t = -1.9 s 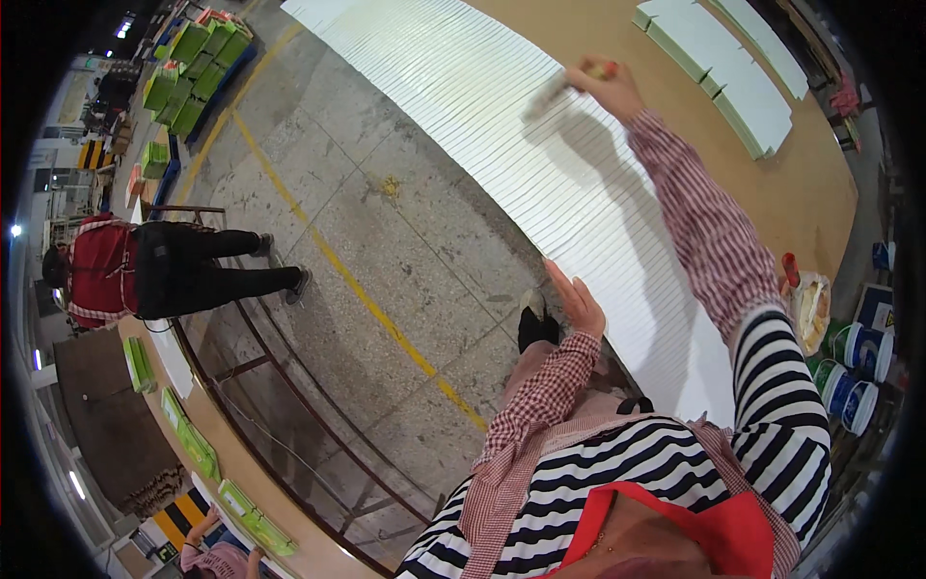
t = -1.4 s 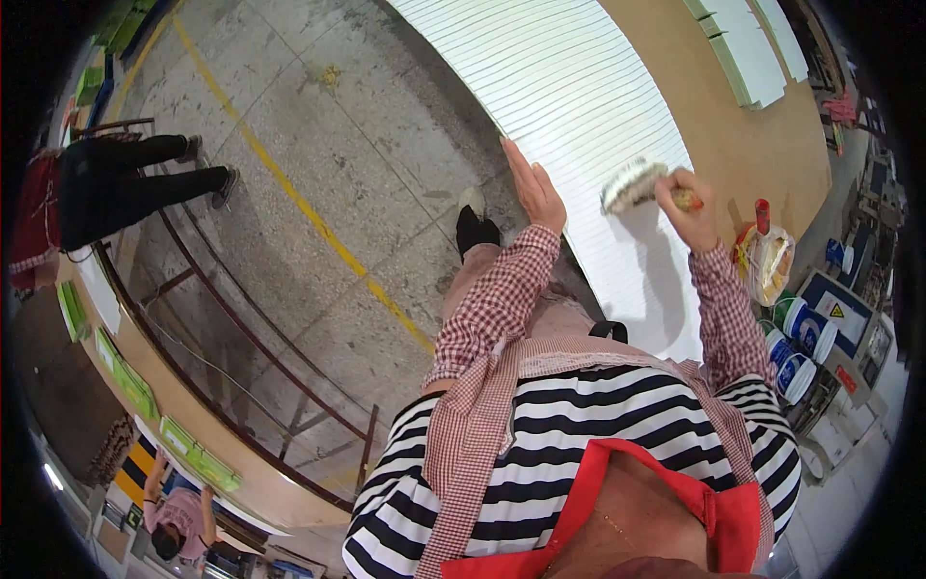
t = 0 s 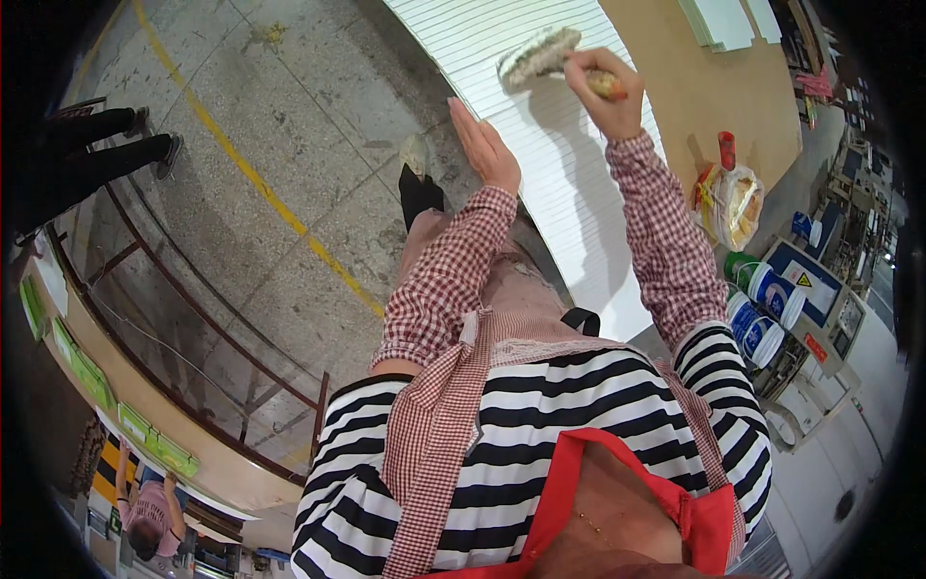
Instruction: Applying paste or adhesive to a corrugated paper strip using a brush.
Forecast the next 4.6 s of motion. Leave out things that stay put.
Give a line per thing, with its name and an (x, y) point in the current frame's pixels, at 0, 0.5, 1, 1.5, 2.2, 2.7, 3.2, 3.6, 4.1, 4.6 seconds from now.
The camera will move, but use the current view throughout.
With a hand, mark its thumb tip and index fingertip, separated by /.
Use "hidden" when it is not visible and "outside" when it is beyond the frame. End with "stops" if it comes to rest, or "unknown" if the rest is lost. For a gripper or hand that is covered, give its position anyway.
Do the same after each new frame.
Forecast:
wide glue brush with red-tipped handle: (558, 61) (597, 89) (671, 136) (580, 93) (605, 190) (608, 154) (635, 208) (769, 259) (751, 209) (755, 206)
right hand: (577, 77)/(582, 74) (612, 104)/(618, 104) (700, 168)/(695, 155) (588, 105)/(586, 102) (613, 204)/(616, 200) (612, 155)/(618, 157) (644, 208)/(642, 208) (779, 278)/(780, 272) (766, 210)/(761, 216) (778, 208)/(771, 207)

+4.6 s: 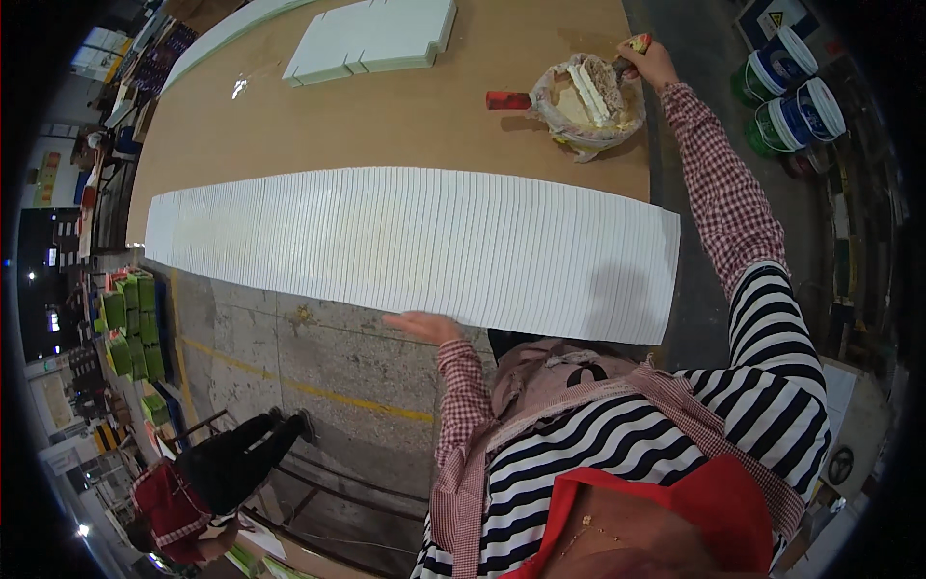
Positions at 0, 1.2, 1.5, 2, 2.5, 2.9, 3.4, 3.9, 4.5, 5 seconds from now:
wide glue brush with red-tipped handle: (611, 75) (460, 226) (585, 260) (462, 223) (539, 244) (555, 262) (440, 218) (593, 235) (500, 216) (483, 208)
left hand: (410, 319)/(390, 320) (440, 292)/(416, 298) unknown
right hand: (616, 47)/(620, 53) (469, 222)/(471, 218) (596, 260)/(605, 259) (455, 214)/(464, 210) (540, 231)/(552, 228) (564, 261)/(573, 256) (446, 210)/(452, 207) (603, 212)/(613, 217) (501, 206)/(511, 206) (487, 194)/(495, 195)

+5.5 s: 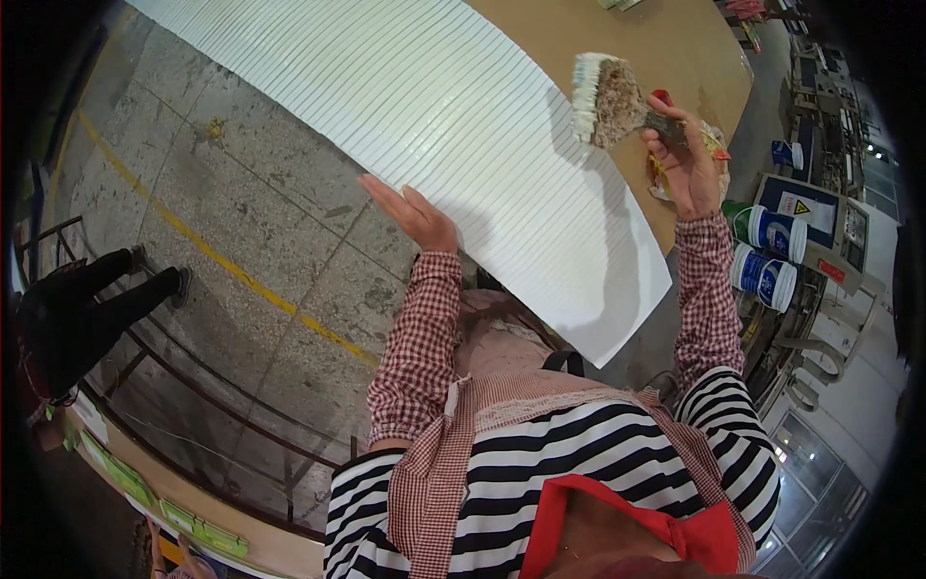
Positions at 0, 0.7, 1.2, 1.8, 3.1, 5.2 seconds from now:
wide glue brush with red-tipped handle: (631, 111) (567, 135) (581, 151) (575, 133) (503, 170) (579, 272)
left hand: (404, 186)/(367, 177) (407, 189)/(373, 177) (409, 189)/(374, 177) (408, 182)/(370, 173) (465, 230)/(432, 212) (485, 252)/(455, 234)
right hand: (691, 122)/(666, 107) (583, 118)/(582, 125) (609, 138)/(603, 141) (605, 125)/(597, 126) (509, 173)/(515, 166) (588, 275)/(593, 273)

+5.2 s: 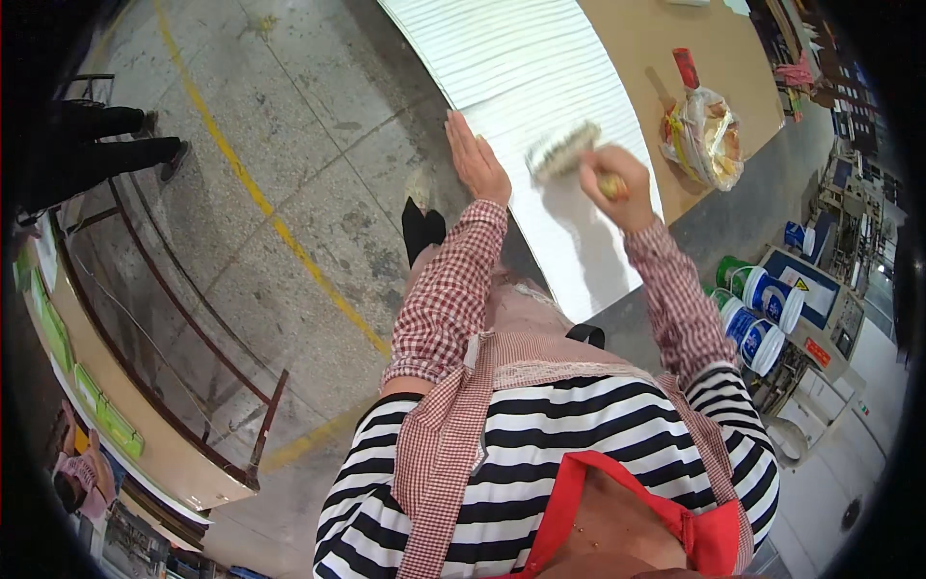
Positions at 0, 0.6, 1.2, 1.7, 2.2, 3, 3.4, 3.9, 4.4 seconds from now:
wide glue brush with red-tipped handle: (576, 158) (559, 120) (609, 132) (682, 171) (601, 80) (622, 147) (621, 136) (625, 167) (632, 193)
left hand: (480, 137)/(455, 112) (479, 138)/(453, 115) (475, 135)/(447, 113) (494, 160)/(462, 138) (498, 163)/(470, 140) (493, 163)/(460, 140) (491, 161)/(460, 139) (490, 162)/(457, 139) (496, 200)/(460, 185)
right hand: (584, 163)/(591, 161) (570, 122)/(577, 125) (624, 131)/(623, 135) (713, 186)/(703, 172) (612, 85)/(608, 83) (637, 143)/(636, 145) (640, 131)/(638, 136) (646, 166)/(643, 168) (651, 193)/(648, 194)

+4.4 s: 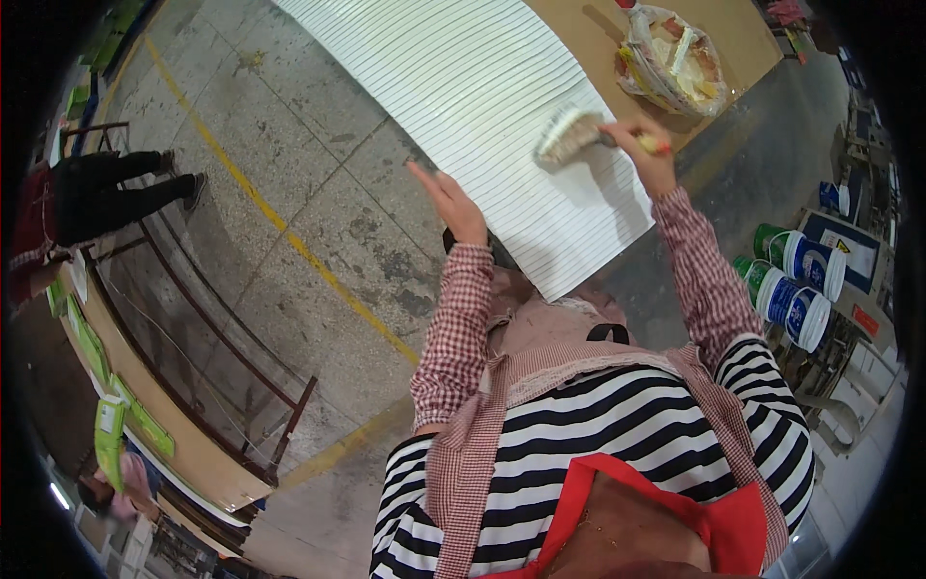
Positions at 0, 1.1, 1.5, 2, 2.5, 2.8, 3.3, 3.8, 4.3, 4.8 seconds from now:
wide glue brush with red-tipped handle: (589, 136) (526, 153) (521, 106) (592, 212) (587, 191) (617, 157) (520, 17) (535, 74) (742, 77) (746, 113)
left hand: (440, 174)/(407, 167) (488, 221)/(494, 208) (437, 158)/(454, 154) (421, 173)/(432, 161) (513, 264)/(538, 268) (519, 261)/(548, 268) (513, 273)/(540, 271) (517, 276)/(544, 272) (511, 266)/(526, 259) (516, 277)/(530, 273)
right hand: (612, 132)/(610, 134) (534, 156)/(539, 147) (530, 113)/(529, 102) (597, 223)/(601, 217) (589, 202)/(597, 198) (630, 161)/(631, 165) (533, 7)/(532, 9) (541, 61)/(553, 65) (757, 76)/(754, 72) (768, 101)/(763, 104)

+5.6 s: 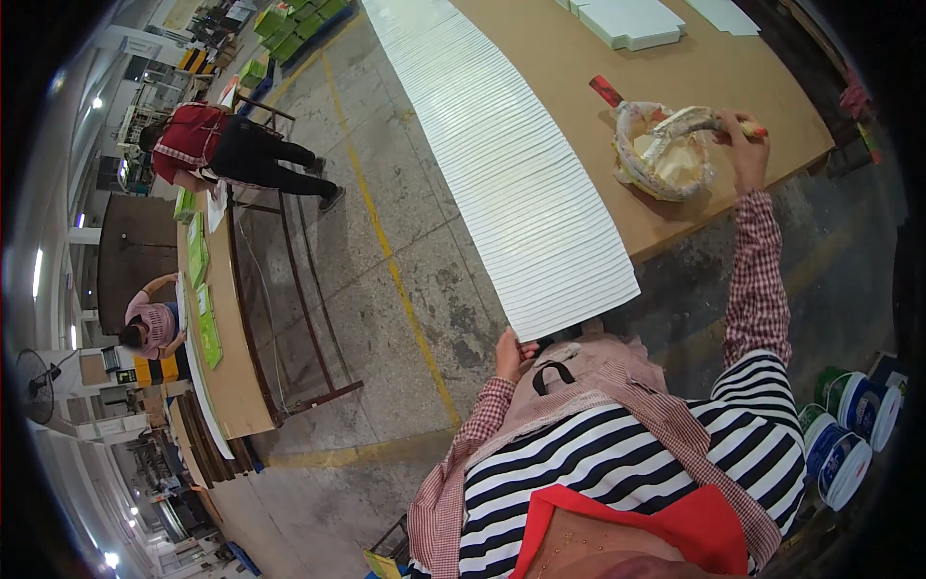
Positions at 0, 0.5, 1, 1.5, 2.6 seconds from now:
wide glue brush with red-tipped handle: (703, 123) (622, 149) (484, 105) (440, 31) (432, 13)
left hand: (507, 327)/(524, 328) (468, 330)/(483, 333) (391, 327)/(400, 332) (348, 276)/(352, 286) (333, 215)/(340, 222)
right hand: (724, 112)/(723, 114) (651, 155)/(653, 155) (507, 102)/(505, 100) (445, 25)/(448, 28) (435, 7)/(439, 10)

